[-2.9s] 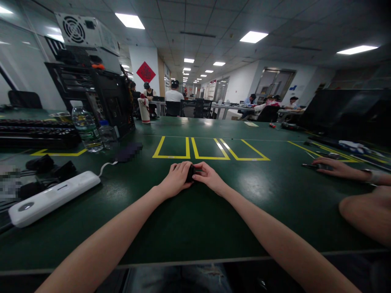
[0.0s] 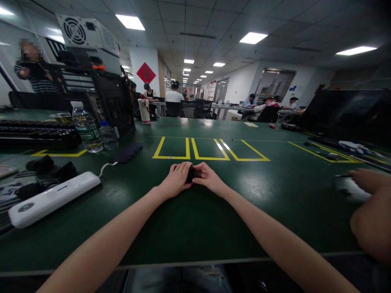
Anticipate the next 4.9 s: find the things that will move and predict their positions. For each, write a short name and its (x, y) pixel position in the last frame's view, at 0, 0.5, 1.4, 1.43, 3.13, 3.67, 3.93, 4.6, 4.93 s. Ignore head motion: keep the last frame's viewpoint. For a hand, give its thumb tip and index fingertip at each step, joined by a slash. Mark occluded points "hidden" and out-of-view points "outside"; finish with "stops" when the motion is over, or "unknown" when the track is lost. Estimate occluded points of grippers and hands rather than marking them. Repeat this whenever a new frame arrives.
small black plastic block: (190, 174) (190, 174) (187, 172) (185, 172) (86, 208) (187, 177) stops
left hand: (192, 183)/(195, 165) (191, 182)/(194, 166) (190, 179)/(188, 162) (189, 178)/(186, 162) (97, 208)/(96, 198) (192, 183)/(193, 172) (193, 187)/(192, 163) (191, 189)/(191, 167) (191, 189)/(192, 167)
right hand: (194, 181)/(194, 169) (194, 179)/(194, 168) (195, 177)/(196, 167) (195, 177)/(197, 167) (193, 182)/(190, 179) (190, 173)/(189, 170) (190, 178)/(190, 171) (191, 184)/(190, 174) (192, 179)/(190, 175)

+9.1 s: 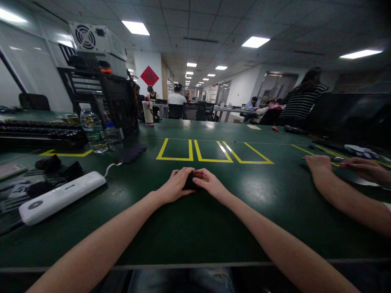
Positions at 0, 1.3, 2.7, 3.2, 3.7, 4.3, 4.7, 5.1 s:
right hand: (195, 180)/(194, 175) (195, 184)/(195, 178) (195, 180)/(196, 177) (196, 182)/(196, 177) (196, 185)/(196, 177) (195, 183)/(196, 176) (195, 188)/(195, 178) (195, 183)/(195, 175)

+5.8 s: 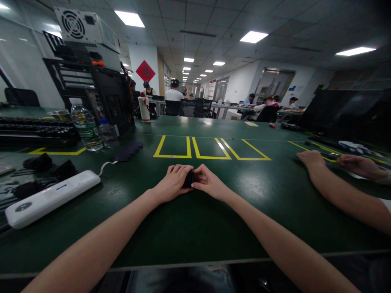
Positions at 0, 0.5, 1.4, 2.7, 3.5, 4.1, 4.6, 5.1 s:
right hand: (194, 186)/(195, 175) (194, 183)/(194, 175) (194, 177)/(193, 173) (193, 178)/(192, 173) (195, 180)/(194, 174) (195, 179)/(194, 173) (195, 182)/(194, 174) (194, 184)/(193, 173)

